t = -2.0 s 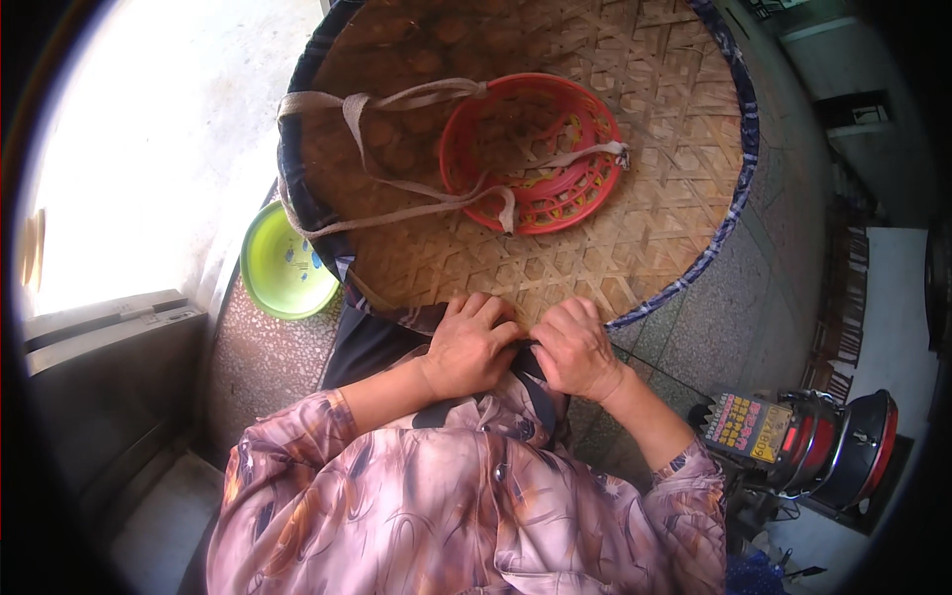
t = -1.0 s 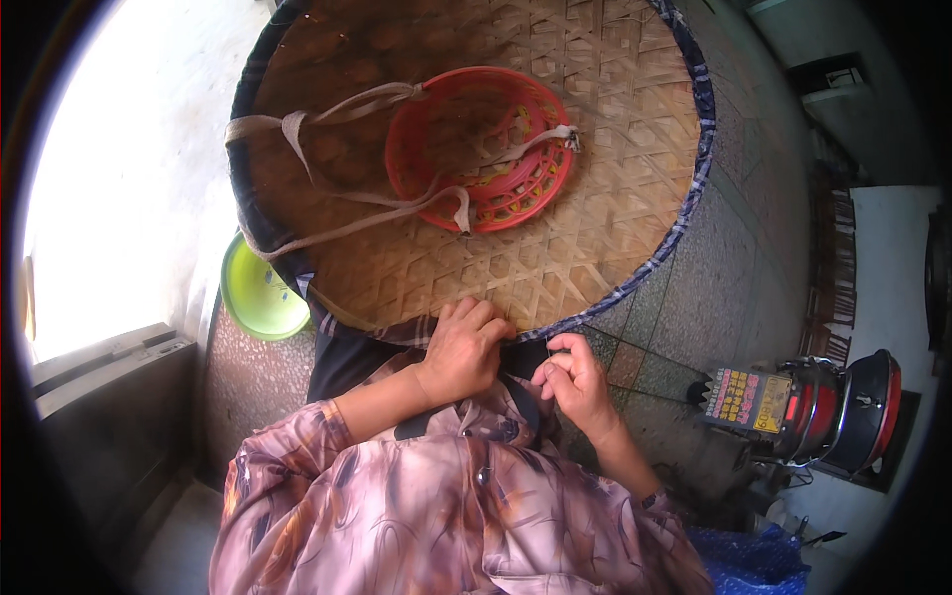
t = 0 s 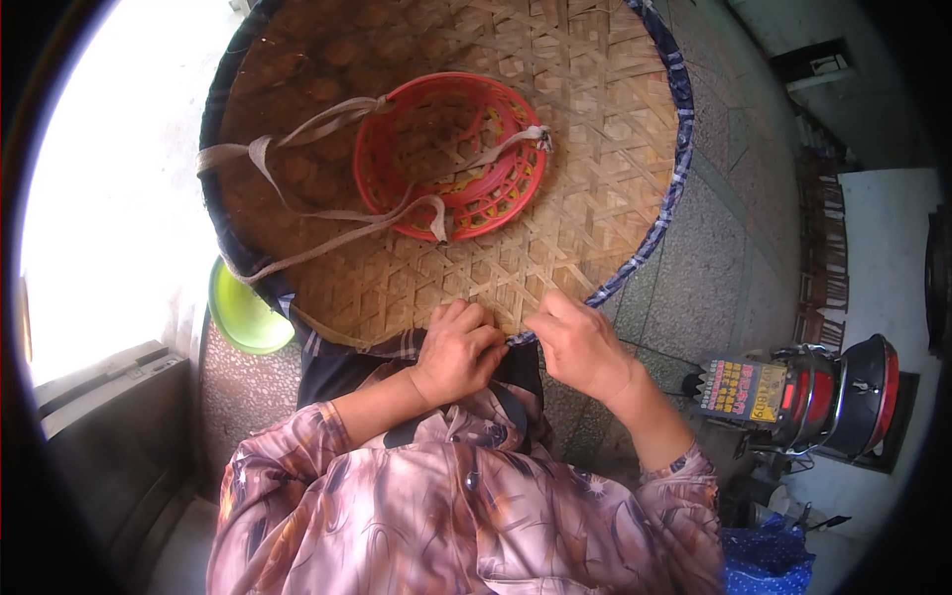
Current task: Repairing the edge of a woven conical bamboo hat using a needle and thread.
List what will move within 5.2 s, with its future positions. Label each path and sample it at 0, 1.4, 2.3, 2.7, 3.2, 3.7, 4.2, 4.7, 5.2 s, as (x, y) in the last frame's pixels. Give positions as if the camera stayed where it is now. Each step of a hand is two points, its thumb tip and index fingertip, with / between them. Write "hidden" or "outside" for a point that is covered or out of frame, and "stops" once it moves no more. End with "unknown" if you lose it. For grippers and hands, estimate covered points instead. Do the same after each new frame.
sewing needle with dark thread: (525, 321) (518, 324) (528, 325) (524, 346) (517, 352) stops
right hand: (543, 330)/(536, 327) (533, 327)/(525, 330) (544, 330)/(538, 329) (536, 351)/(534, 348) (528, 359)/(526, 354) (528, 358)/(527, 356) (515, 352)/(515, 348) (525, 351)/(520, 350) (525, 355)/(523, 356)

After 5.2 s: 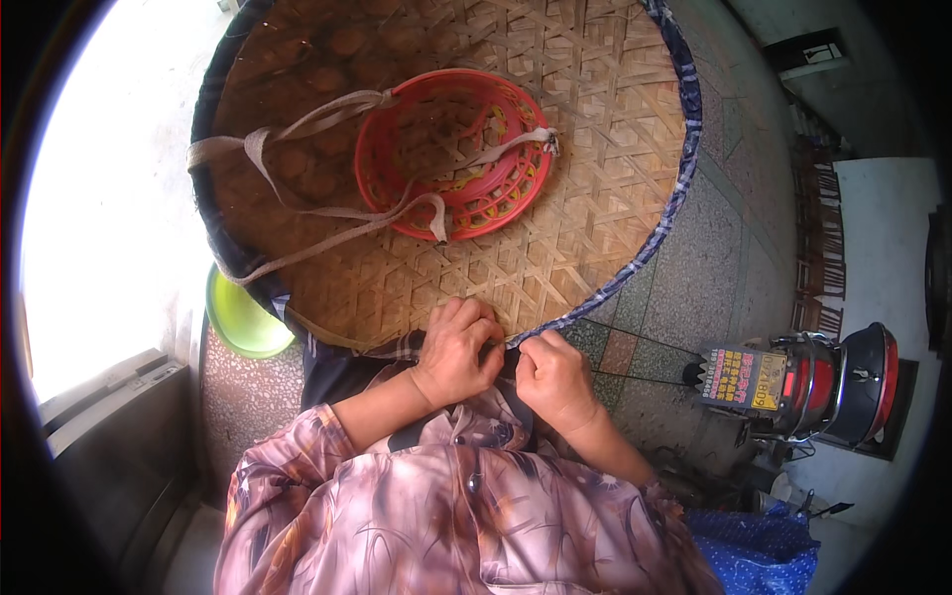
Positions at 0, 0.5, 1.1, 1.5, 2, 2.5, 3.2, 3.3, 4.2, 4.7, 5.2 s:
woven conical bamboo hat with blue cloth rim: (446, 147) (449, 146) (450, 143) (451, 146) (463, 152) (481, 150) (444, 146) stops
left hand: (496, 351)/(495, 339) (493, 349)/(494, 341) (488, 349)/(492, 344) (479, 353)/(492, 341) (473, 355)/(477, 330) (491, 345)/(503, 317) (479, 375)/(484, 352) (480, 377)/(484, 354) (485, 378)/(485, 358) (486, 374)/(486, 354) (492, 373)/(489, 355)
right hand: (527, 353)/(526, 354) (516, 350)/(517, 348) (515, 355)/(521, 356) (514, 346)/(522, 339) (517, 332)/(521, 327) (527, 318)/(532, 311) (550, 314)/(548, 310) (551, 315)/(550, 311) (575, 331)/(575, 324) (552, 324)/(551, 320) (537, 323)/(536, 315)

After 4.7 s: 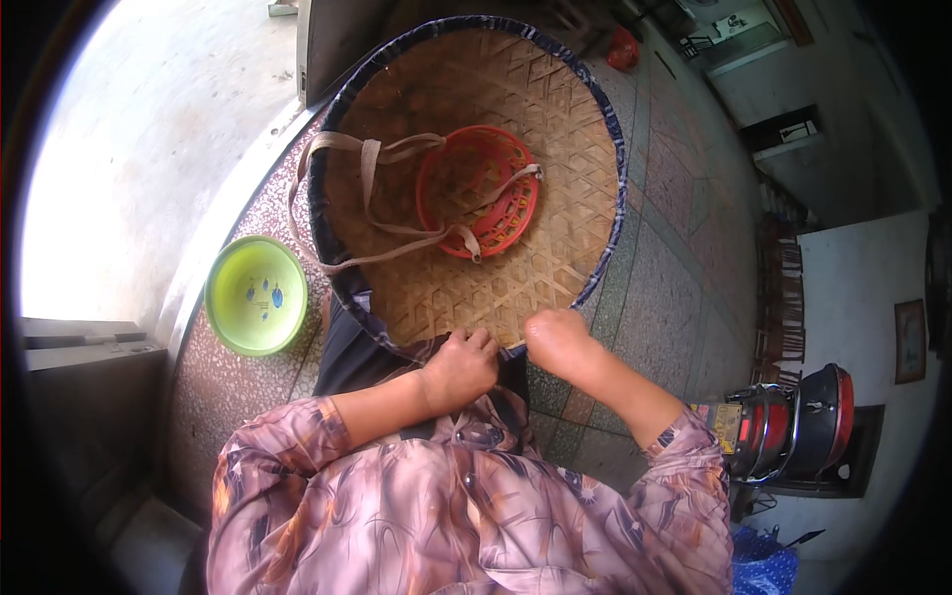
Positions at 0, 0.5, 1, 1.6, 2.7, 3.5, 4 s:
sewing needle with dark thread: hidden hidden hidden hidden hidden (537, 267) (511, 281)
left hand: (479, 378)/(480, 361) (483, 380)/(482, 364) (482, 377)/(483, 361) (483, 378)/(483, 364) (486, 379)/(485, 364) (442, 365)/(452, 342) (474, 346)/(477, 337)
right hand: (536, 341)/(535, 339) (522, 342)/(521, 337) (539, 311)/(541, 313) (547, 346)/(550, 342) (527, 341)/(529, 336) (541, 265)/(541, 263) (514, 278)/(513, 272)

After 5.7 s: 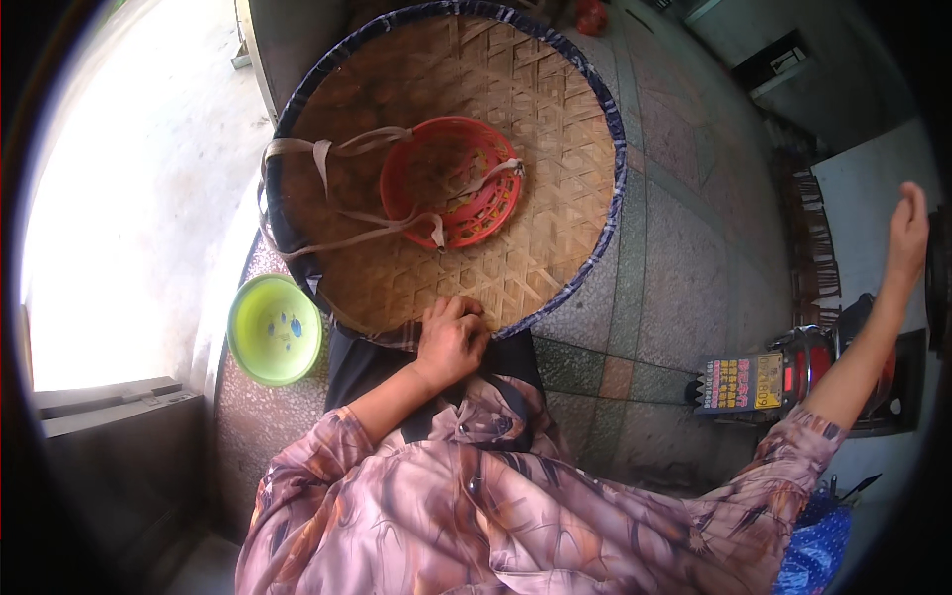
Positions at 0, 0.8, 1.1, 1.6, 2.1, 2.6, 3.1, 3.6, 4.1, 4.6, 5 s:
sewing needle with dark thread: hidden hidden hidden (496, 320) (505, 302) (490, 327) (495, 316) (498, 316) (506, 304) (500, 304) (499, 315)
left hand: (481, 339)/(479, 335) (483, 344)/(478, 338) (485, 344)/(481, 338) (487, 342)/(487, 331) (492, 333)/(490, 325) (483, 330)/(477, 328) (483, 344)/(480, 338) (499, 345)/(496, 329) (499, 328)/(496, 323) (473, 312)/(476, 320) (466, 309)/(469, 314)

